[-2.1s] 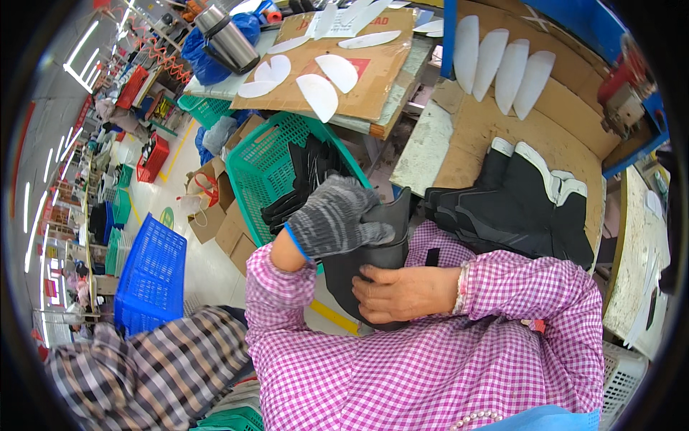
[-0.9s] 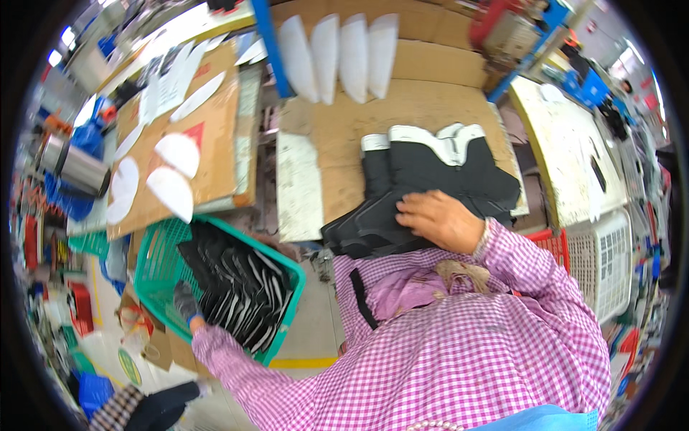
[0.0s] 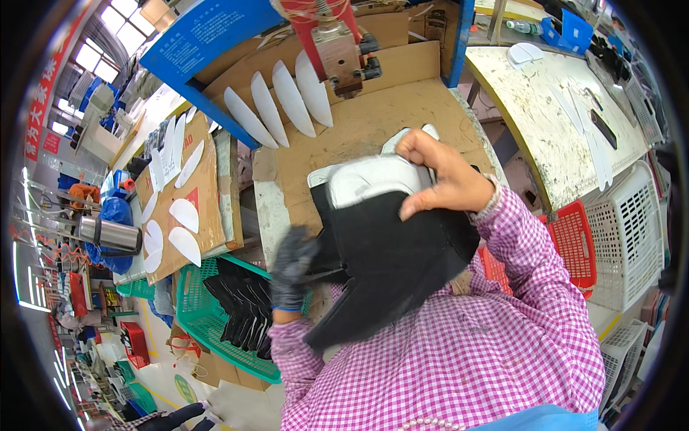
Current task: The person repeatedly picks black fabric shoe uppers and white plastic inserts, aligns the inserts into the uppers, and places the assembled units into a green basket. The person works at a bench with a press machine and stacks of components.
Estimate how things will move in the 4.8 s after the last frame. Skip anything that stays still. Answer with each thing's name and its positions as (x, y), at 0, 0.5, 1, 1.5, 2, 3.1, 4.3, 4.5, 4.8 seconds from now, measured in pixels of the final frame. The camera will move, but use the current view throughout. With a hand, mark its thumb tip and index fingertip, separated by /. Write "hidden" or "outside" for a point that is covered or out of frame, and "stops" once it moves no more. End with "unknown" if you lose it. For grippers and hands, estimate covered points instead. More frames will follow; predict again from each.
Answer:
black shoe upper with white collar: (382, 259) (355, 205) (332, 153) (324, 150) (413, 128) (384, 132) (342, 145) (384, 145) (376, 187)
stack of black shoe uppers: (377, 237) (368, 249) (396, 192) stops
left hand: (306, 256)/(296, 236) (313, 242)/(318, 227) (299, 198)/(299, 194) (250, 215)/(247, 198) (291, 151)/(319, 136) (286, 165)/(299, 156) (238, 196)/(261, 176) (278, 187)/(301, 176) (290, 250)/(312, 250)
right hand: (399, 214)/(402, 160) (376, 142)/(374, 112) (441, 115)/(434, 118) (427, 98)/(421, 100) (527, 126)/(520, 120) (491, 108)/(487, 101) (459, 116)/(453, 102) (494, 126)/(488, 111) (459, 151)/(456, 141)

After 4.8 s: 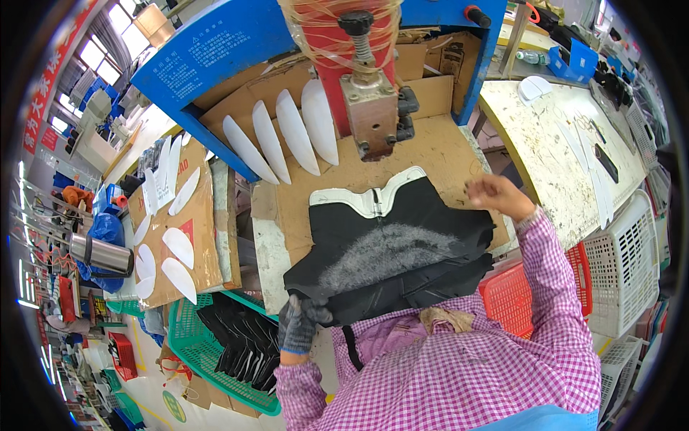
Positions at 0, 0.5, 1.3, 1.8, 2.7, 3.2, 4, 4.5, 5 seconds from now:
black shoe upper with white collar: (385, 239) (383, 241) (383, 241) (383, 241) (383, 241) (382, 241) (369, 226) (367, 234) (368, 233)
white half-moon plastic insert: (320, 121) (313, 121) (400, 235) (366, 269) (360, 336) (483, 291) (487, 302) (360, 293) (348, 299)
left hand: (292, 296)/(313, 294) (262, 316)/(272, 306) (379, 208)/(367, 192) (295, 226)/(309, 215) (352, 291)/(373, 261) (374, 288)/(389, 275) (378, 260)/(352, 235) (382, 264)/(359, 235) (387, 265)/(364, 233)
right hand: (470, 197)/(466, 186) (343, 131)/(345, 130) (440, 212)/(443, 207) (425, 289)/(418, 272) (436, 318)/(376, 241) (498, 220)/(476, 197) (499, 234)/(467, 185) (423, 266)/(414, 261) (420, 271)/(413, 267)

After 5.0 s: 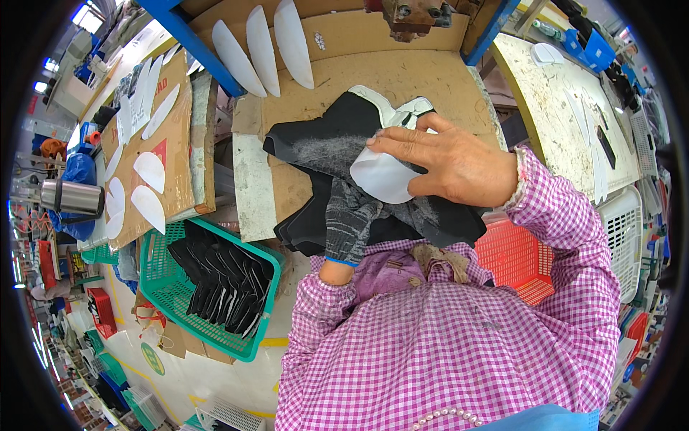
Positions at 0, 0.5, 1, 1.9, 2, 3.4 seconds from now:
black shoe upper with white collar: (361, 156) (358, 154) (356, 142) (361, 149) (360, 149) (356, 140)
white half-moon plastic insert: (382, 176) (384, 186) (382, 188) (401, 185) (400, 185) (385, 175)
left hand: (380, 191)/(358, 154) (366, 197)/(357, 167) (369, 187)/(363, 158) (381, 192)/(382, 169) (381, 192)/(383, 169) (358, 179)/(353, 154)
right hand: (428, 192)/(420, 187) (430, 202)/(389, 180) (415, 193)/(350, 167) (417, 192)/(378, 186) (415, 190)/(375, 185) (410, 214)/(372, 205)

